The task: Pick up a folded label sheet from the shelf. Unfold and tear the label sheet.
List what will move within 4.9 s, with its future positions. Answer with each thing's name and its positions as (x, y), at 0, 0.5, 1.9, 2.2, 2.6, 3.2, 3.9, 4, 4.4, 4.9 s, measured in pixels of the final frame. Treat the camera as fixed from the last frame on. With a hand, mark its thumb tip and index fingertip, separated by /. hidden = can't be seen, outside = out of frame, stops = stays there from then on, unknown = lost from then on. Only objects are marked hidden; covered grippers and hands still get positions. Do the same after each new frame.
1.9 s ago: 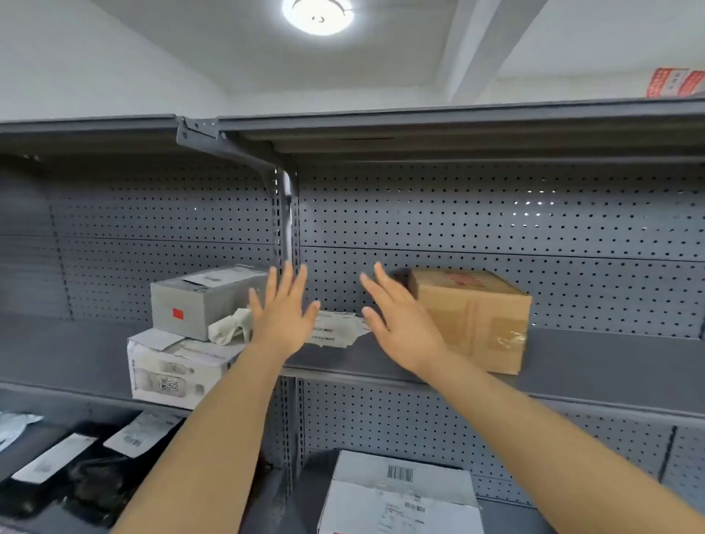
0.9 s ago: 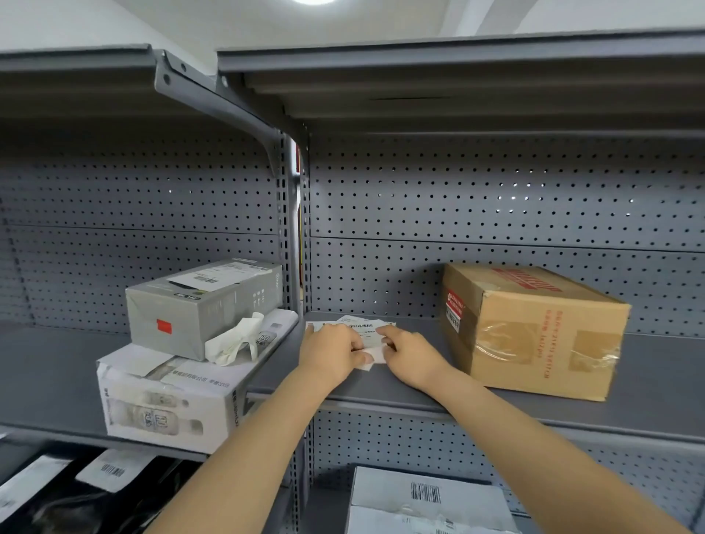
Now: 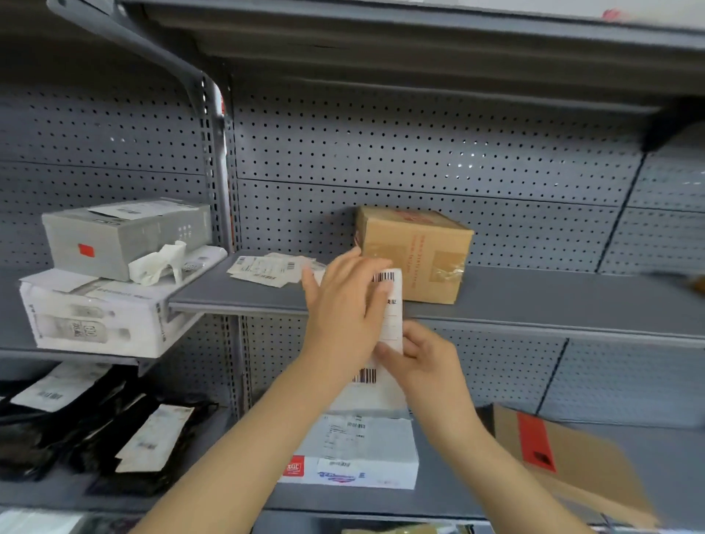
white printed shipping label: (380, 339) (444, 481) (437, 493) (456, 494) (484, 484) (468, 436) (457, 410) (454, 409) (447, 402) (433, 400)
translucent label backing paper: hidden hidden hidden hidden hidden (520, 444) (531, 431) (532, 434) (539, 433) (544, 439)
left hand: (386, 277)/(394, 263) (522, 396)/(508, 405) (495, 440)/(475, 438) (480, 440)/(479, 443) (480, 442)/(484, 449) (437, 419)/(445, 422) (414, 402)/(418, 400) (412, 400)/(415, 400) (400, 394)/(402, 397) (380, 390)/(382, 395)
right hand: (374, 345)/(366, 333) (532, 400)/(524, 405) (481, 426)/(477, 438) (482, 432)/(483, 450) (508, 456)/(506, 468) (556, 456)/(560, 466) (589, 458)/(596, 464) (594, 460)/(597, 462) (615, 465)/(621, 466) (637, 474)/(641, 476)

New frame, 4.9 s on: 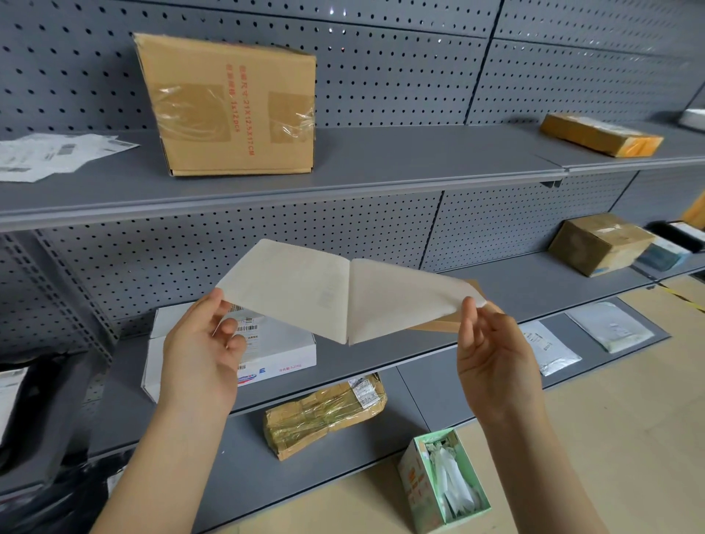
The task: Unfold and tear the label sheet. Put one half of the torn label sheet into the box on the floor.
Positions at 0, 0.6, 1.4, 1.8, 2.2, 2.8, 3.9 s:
white printed shipping label: (292, 287) (292, 297) (309, 333) (367, 348) (403, 368) (404, 417) (396, 438)
translucent label backing paper: (405, 297) (418, 310) (517, 319) (538, 373) (532, 421) (480, 469) (452, 462)
left hand: (223, 293)/(223, 298) (217, 292)/(219, 300) (296, 297)/(295, 308) (357, 318)/(359, 323) (397, 350)/(398, 354) (397, 398)/(398, 398) (392, 427)/(394, 428)
right hand: (482, 307)/(485, 308) (500, 314)/(499, 312) (567, 355)/(575, 359) (589, 413)/(596, 418) (568, 461)/(569, 459) (487, 482)/(489, 485) (446, 476)/(444, 472)

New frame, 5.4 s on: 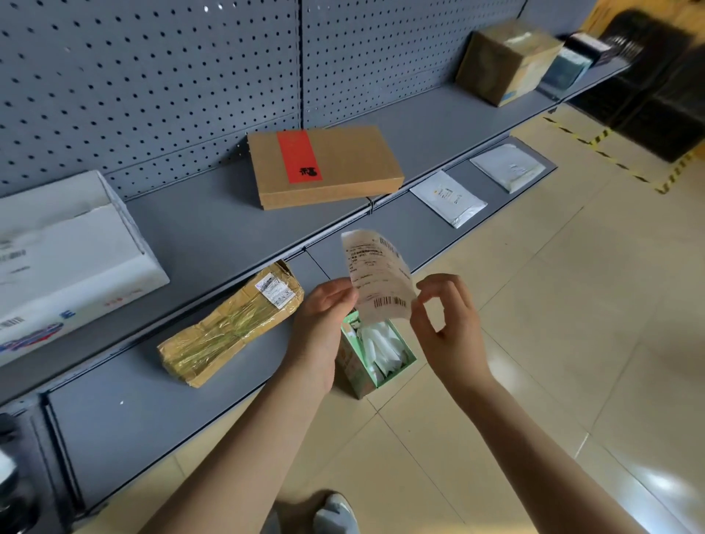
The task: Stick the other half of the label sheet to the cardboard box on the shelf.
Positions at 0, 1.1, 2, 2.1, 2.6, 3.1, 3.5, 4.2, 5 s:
white printed shipping label: (378, 275) (92, 81) hidden hidden hidden hidden hidden hidden hidden
left hand: (355, 289)/(356, 282) outside unknown
right hand: (419, 301)/(419, 302) (152, 30)/(180, 58) unknown

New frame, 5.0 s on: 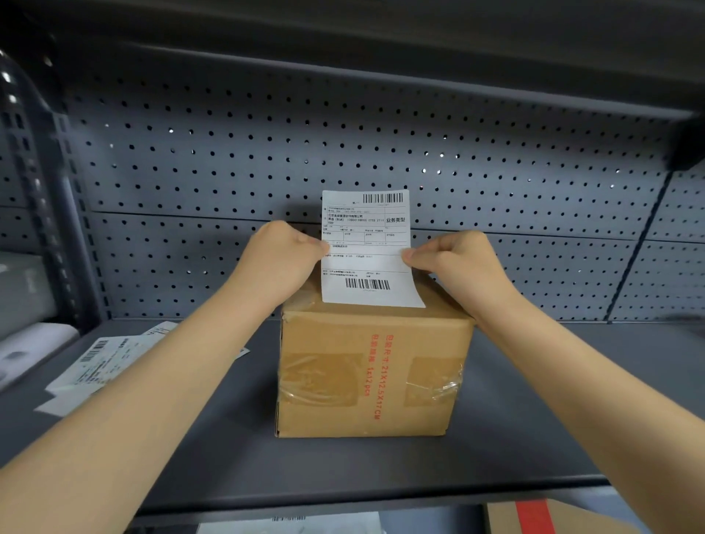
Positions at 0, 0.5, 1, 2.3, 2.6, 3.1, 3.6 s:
white printed shipping label: (368, 249) (365, 257) (366, 280) stops
left hand: (331, 242)/(341, 252) (346, 271)/(340, 268) (327, 238)/(330, 223) (301, 242)/(336, 256) (316, 250)/(345, 256) (310, 267)/(349, 281) (327, 277)/(352, 287)
right hand: (403, 251)/(403, 264) (397, 257)/(402, 270) (408, 248)/(402, 241) (419, 247)/(402, 265) (408, 255)/(385, 267) (453, 276)/(411, 288) (440, 282)/(421, 297)

